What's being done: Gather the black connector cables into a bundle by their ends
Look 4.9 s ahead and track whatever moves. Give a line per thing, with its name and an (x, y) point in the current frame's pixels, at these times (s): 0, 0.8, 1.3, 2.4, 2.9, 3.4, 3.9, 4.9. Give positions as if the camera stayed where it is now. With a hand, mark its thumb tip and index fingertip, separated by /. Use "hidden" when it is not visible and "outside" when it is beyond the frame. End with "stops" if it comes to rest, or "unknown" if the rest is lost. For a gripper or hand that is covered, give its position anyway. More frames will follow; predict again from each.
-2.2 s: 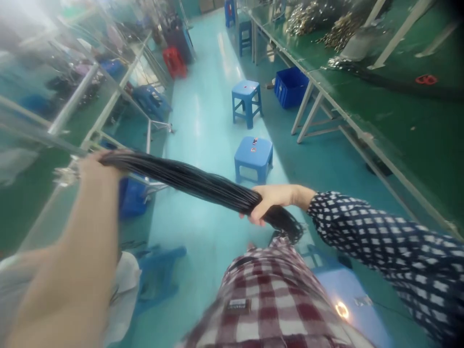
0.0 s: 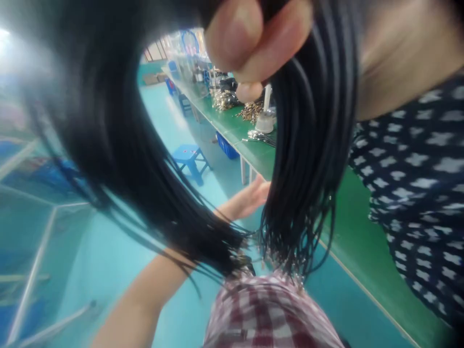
bundle of black connector cables: (196, 14) (208, 38) (196, 50) (233, 120) (235, 121) (233, 119) (223, 106) (221, 82)
left hand: (260, 175)/(281, 189) (202, 133)/(228, 141) (195, 137)/(199, 133) (214, 129)/(213, 127) (213, 131)/(209, 130) (209, 130)/(208, 130) (205, 110)/(206, 111) (206, 93)/(214, 91)
right hand: outside/(239, 5) (215, 51)/(220, 47) (198, 53)/(203, 51) (243, 122)/(248, 123) (230, 140)/(237, 136) (236, 139)/(243, 136) (224, 126)/(225, 127) (208, 91)/(208, 93)

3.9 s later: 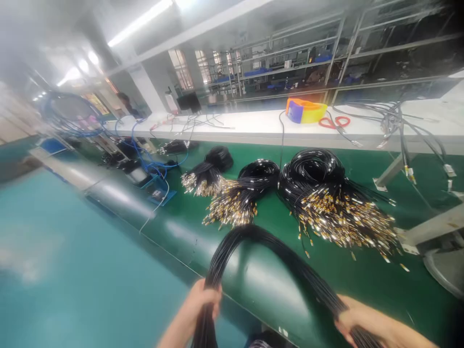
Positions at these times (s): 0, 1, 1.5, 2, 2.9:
bundle of black connector cables: (246, 233) (188, 165) (198, 164) (203, 168) (204, 169)
left hand: (218, 297)/(218, 294) (166, 202)/(181, 186) (195, 159)/(197, 153) (202, 157)/(205, 155) (202, 158)/(206, 155)
right hand: (343, 341)/(324, 321) (170, 200)/(173, 202) (194, 157)/(197, 160) (201, 160)/(203, 162) (209, 169)/(212, 163)

